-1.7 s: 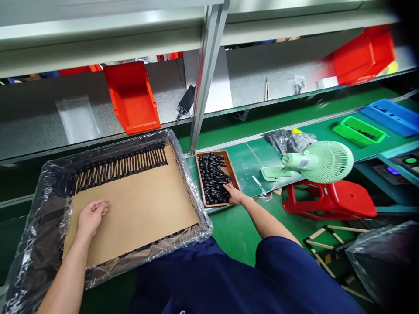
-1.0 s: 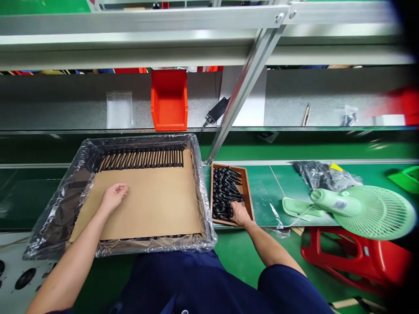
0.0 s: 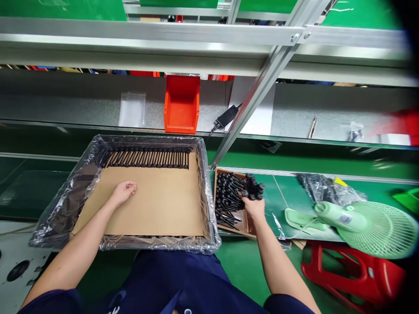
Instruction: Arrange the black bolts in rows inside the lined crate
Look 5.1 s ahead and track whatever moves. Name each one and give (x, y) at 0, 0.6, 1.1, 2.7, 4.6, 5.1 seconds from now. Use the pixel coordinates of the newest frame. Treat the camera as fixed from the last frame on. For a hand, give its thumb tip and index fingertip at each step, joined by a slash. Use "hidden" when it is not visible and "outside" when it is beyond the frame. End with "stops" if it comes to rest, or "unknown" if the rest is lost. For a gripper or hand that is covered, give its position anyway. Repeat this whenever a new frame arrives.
bunch of black bolts: (253, 189) (150, 181) (129, 179) (128, 179) (133, 182) (131, 181)
left hand: (140, 186)/(137, 187) (151, 202)/(158, 183) (138, 187)/(141, 179) (139, 186)/(138, 186) (142, 190)/(142, 192) (141, 189)/(142, 189)
right hand: (240, 194)/(244, 193) (149, 192)/(150, 189) (128, 194)/(127, 188) unknown

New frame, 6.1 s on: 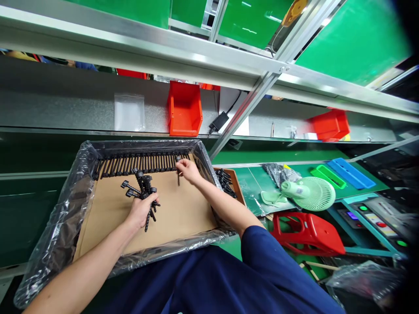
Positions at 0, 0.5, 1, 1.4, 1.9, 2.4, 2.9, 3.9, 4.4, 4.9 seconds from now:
bunch of black bolts: (144, 192) (147, 193) (147, 192) (146, 189) (150, 188) (145, 195) (99, 209) (19, 243) outside (7, 251)
black bolt: (178, 170) (190, 160) (189, 159) (191, 165) stops
black bolt: hidden hidden hidden hidden (158, 194) (161, 196) (124, 201) (102, 204) (88, 238) (89, 233)
left hand: (159, 194)/(157, 199) (161, 196)/(159, 202) (161, 196)/(159, 204) (161, 193)/(160, 195) (165, 195)/(163, 191) (162, 204)/(158, 201) (115, 217)/(115, 213) (42, 243)/(48, 237) (27, 245)/(26, 243) (40, 239)/(38, 238)
right hand: (177, 163)/(178, 167) (188, 159)/(190, 160) (185, 156)/(188, 156) (164, 176)/(161, 179) (155, 193)/(157, 192) (160, 178)/(164, 175) (119, 194)/(124, 187) (93, 204)/(101, 200) (83, 240)/(92, 224) (73, 243)/(86, 227)

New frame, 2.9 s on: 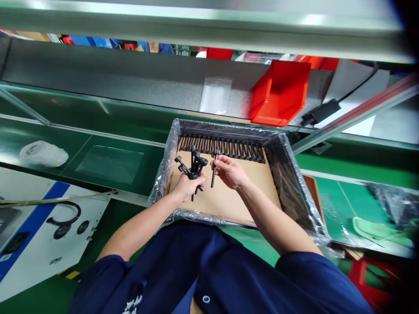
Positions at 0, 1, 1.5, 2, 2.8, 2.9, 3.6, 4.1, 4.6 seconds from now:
bunch of black bolts: (194, 169) (152, 174) (144, 178) (148, 177) (145, 175) (142, 176) (147, 179) (166, 176) (163, 177)
black bolt: (214, 168) (181, 168) (170, 189) (170, 186) hidden hidden hidden hidden hidden
black bolt: hidden hidden hidden hidden (188, 167) (185, 172) (170, 192) hidden hidden
left hand: (207, 178)/(204, 176) (164, 179)/(163, 177) (157, 177)/(154, 176) (162, 176)/(158, 176) (162, 175)/(158, 172) (157, 175)/(154, 170) (160, 178)/(157, 172) (178, 184)/(179, 178) (176, 180)/(175, 178)
right hand: (215, 161)/(214, 158) (175, 166)/(181, 165) (167, 189)/(172, 181) (162, 188)/(168, 181) (184, 165)/(183, 167) (182, 175)/(181, 176) (171, 198)/(171, 200) (174, 177)/(174, 178) (175, 176)/(177, 171)

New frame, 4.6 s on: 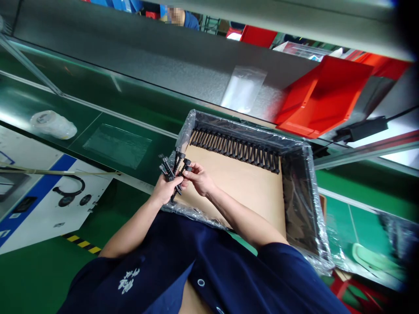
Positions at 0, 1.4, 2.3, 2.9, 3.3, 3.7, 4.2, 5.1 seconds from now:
bunch of black bolts: (172, 171) (160, 169) (162, 169) (162, 169) (163, 170) (162, 170) (171, 171) (166, 171)
black bolt: (184, 171) (177, 187) hidden hidden hidden hidden hidden hidden
black bolt: hidden hidden (189, 166) (186, 177) (180, 190) stops
black bolt: hidden hidden hidden hidden hidden (182, 161) (196, 167) (183, 189)
left hand: (185, 176)/(184, 174) (172, 171)/(170, 170) (177, 172)/(177, 169) (173, 170)/(172, 171) (174, 171)/(173, 169) (174, 171)/(173, 169) (181, 175)/(180, 172) (175, 171)/(174, 171)
right hand: (185, 173)/(186, 167) (182, 179)/(183, 179) (190, 163)/(190, 168) (190, 180)/(190, 181) (179, 199)/(183, 200) (180, 195)/(181, 197) (195, 167)/(196, 170) (185, 187)/(190, 191)

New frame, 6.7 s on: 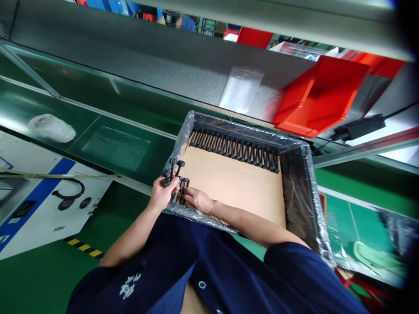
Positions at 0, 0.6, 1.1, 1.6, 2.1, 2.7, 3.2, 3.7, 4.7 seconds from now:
bunch of black bolts: (172, 175) (180, 181) (173, 177) (178, 179) (182, 182) (168, 179) (171, 179) hidden hidden
black bolt: hidden (192, 177) (188, 193) stops
black bolt: hidden hidden (180, 171) (182, 173) (199, 175) (200, 189) (191, 194) stops
left hand: (178, 177)/(177, 178) (190, 183)/(189, 180) (181, 180)/(182, 177) (184, 181)/(185, 181) (190, 183)/(190, 184) (177, 177)/(178, 175) (181, 180)/(179, 181) (191, 187)/(187, 185) (190, 183)/(188, 179)
right hand: (185, 200)/(184, 200) (194, 175)/(193, 179) (187, 189)/(193, 191) (188, 185)/(196, 189) (199, 175)/(199, 178) (197, 186)/(202, 190) (191, 206)/(192, 204) (194, 185)/(191, 186) (197, 186)/(198, 183)

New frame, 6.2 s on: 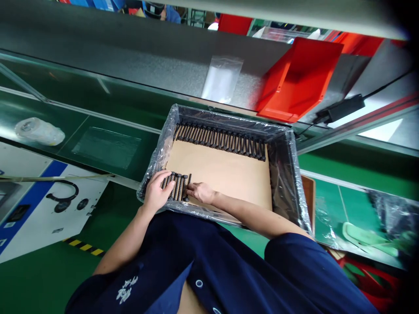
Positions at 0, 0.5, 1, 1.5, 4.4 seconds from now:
bunch of black bolts: hidden hidden (317, 194) (284, 206) (206, 161)
right hand: (190, 194)/(188, 194) (196, 190)/(189, 186) (343, 202)/(353, 195) (298, 214)/(303, 206) (206, 176)/(207, 159)

